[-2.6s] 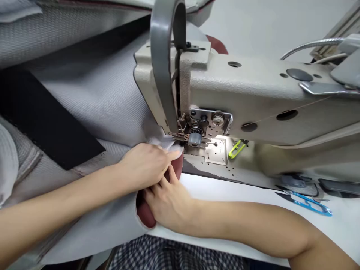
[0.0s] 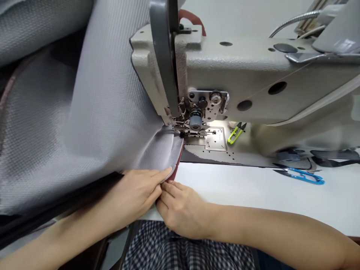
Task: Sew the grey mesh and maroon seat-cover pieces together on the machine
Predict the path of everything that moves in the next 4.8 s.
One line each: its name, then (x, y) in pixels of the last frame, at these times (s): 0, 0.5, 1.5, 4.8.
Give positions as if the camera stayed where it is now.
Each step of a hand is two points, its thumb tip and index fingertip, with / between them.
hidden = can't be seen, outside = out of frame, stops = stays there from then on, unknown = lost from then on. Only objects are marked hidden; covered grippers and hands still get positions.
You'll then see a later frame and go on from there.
grey mesh and maroon seat cover: (90, 116) (89, 113) (92, 113) outside
left hand: (157, 181)/(170, 176) (162, 175)/(175, 164) (169, 152)/(177, 151) unknown
right hand: (159, 206)/(156, 199) (165, 194)/(163, 193) (177, 165)/(173, 165) (153, 240)/(147, 227)

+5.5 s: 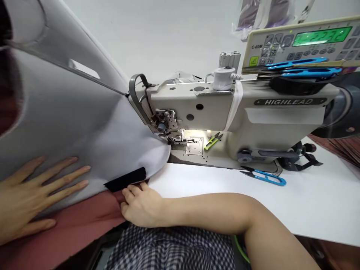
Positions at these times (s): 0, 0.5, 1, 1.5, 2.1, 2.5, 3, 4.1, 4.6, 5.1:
grey mesh and maroon seat cover: (76, 146) (85, 141) (93, 144) (103, 141) (110, 142) (109, 143) (108, 143) (87, 137) (75, 140) (84, 151)
left hand: (69, 207)/(99, 185) (147, 174)/(156, 168) (140, 164)/(160, 162) (149, 164)/(161, 160) (154, 159)/(163, 160) (156, 156)/(163, 156) (159, 153)/(162, 157) unknown
right hand: (126, 208)/(128, 202) (131, 209)/(130, 210) (147, 191)/(146, 188) (147, 192)/(148, 189) (150, 185)/(151, 184) (158, 177)/(155, 175) (161, 171)/(159, 169) (160, 159)/(154, 160) (155, 174)/(148, 168) (155, 175)/(154, 173)

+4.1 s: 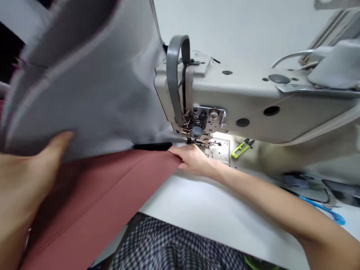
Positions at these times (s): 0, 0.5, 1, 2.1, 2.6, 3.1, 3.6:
grey mesh and maroon seat cover: (90, 127) (74, 129) (86, 147) (116, 134) (117, 138) (121, 138) (122, 140)
right hand: (179, 162)/(172, 162) (172, 179)/(164, 170) (172, 180)/(169, 175) (180, 176)/(176, 166) (182, 167)/(179, 159) (178, 175)/(175, 164) (178, 175)/(173, 165)

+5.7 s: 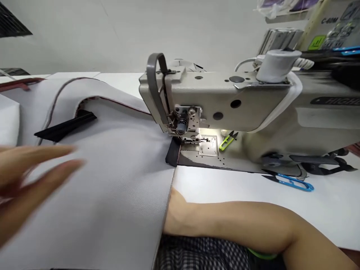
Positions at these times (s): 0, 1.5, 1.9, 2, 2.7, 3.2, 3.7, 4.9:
grey mesh and maroon seat cover: (96, 169) (112, 154) (120, 148) (121, 148) (122, 152) (112, 148) (109, 148) (108, 147)

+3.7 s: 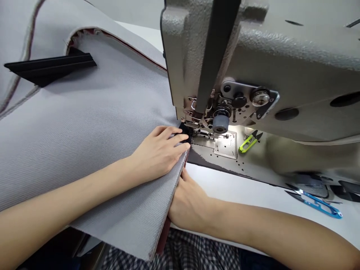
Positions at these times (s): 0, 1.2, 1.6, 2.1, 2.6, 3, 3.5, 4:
grey mesh and maroon seat cover: (93, 127) (90, 127) (82, 126) (79, 123) (63, 125) (55, 126) (89, 121) (87, 112)
left hand: (182, 151)/(188, 147) (189, 164)/(189, 143) (184, 159)/(190, 148) (184, 153)/(190, 144) (169, 214)/(186, 185) (144, 195)/(151, 190) (171, 196)/(183, 181) (180, 172)/(189, 162)
right hand: (162, 201)/(160, 196) (148, 254)/(153, 232) (222, 139)/(218, 135) (223, 140)/(216, 139) (222, 152)/(214, 141) (141, 251)/(142, 214) (116, 264)/(130, 214) (127, 228)/(141, 186)

